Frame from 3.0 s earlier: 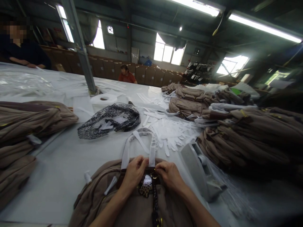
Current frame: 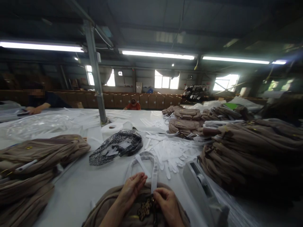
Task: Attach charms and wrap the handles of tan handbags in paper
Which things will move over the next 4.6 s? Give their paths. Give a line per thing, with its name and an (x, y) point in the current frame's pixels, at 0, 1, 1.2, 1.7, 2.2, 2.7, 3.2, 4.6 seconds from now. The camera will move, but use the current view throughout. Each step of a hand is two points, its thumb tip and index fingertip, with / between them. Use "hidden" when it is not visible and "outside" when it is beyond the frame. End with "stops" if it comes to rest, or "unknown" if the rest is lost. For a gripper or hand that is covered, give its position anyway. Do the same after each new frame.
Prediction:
right hand: (154, 192)/(152, 195) (155, 192)/(153, 194) (156, 190)/(153, 193) (155, 189)/(153, 193) (156, 191)/(153, 196) (157, 192)/(154, 197) (156, 192)/(154, 197) (160, 189)/(156, 187)

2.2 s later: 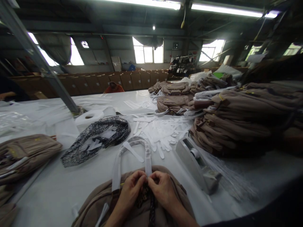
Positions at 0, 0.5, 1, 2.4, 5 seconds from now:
tan handbag with white-wrapped handles: (136, 211) (136, 209) (136, 209) (134, 207) (135, 194)
long white paper strip: (133, 151) (133, 151) (133, 151) (133, 151) (131, 145)
left hand: (147, 175)/(147, 180) (148, 176)/(147, 182) (147, 176)/(146, 182) (137, 164)/(140, 166) (120, 132)/(115, 144)
right hand: (150, 178)/(148, 182) (151, 178)/(149, 183) (150, 178)/(148, 183) (154, 175)/(149, 173) (140, 164)/(142, 168)

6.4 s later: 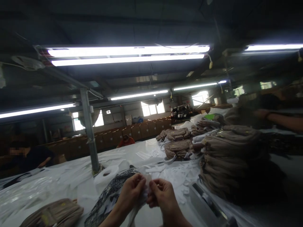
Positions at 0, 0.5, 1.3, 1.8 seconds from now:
tan handbag with white-wrapped handles: (135, 222) outside outside outside
long white paper strip: (147, 183) (150, 186) (149, 187) (142, 175)
left hand: (147, 178)/(146, 184) (149, 183)/(150, 189) (152, 178)/(148, 183) (144, 164)/(143, 168)
right hand: (150, 180)/(149, 184) (148, 183)/(151, 191) (150, 182)/(150, 182) (145, 184)/(146, 187)

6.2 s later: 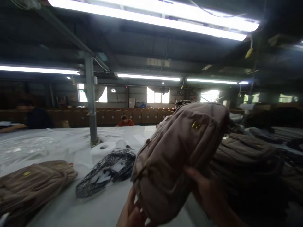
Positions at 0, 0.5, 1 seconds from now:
tan handbag with white-wrapped handles: (178, 161) (160, 223) outside

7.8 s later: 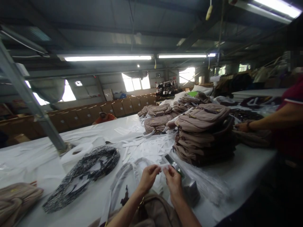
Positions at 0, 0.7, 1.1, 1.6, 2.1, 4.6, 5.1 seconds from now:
tan handbag with white-wrapped handles: (149, 218) (149, 218) outside outside outside outside outside
small white paper piece: (162, 167) (121, 216) outside outside outside outside outside
left hand: (161, 167)/(162, 171) outside outside outside outside outside outside

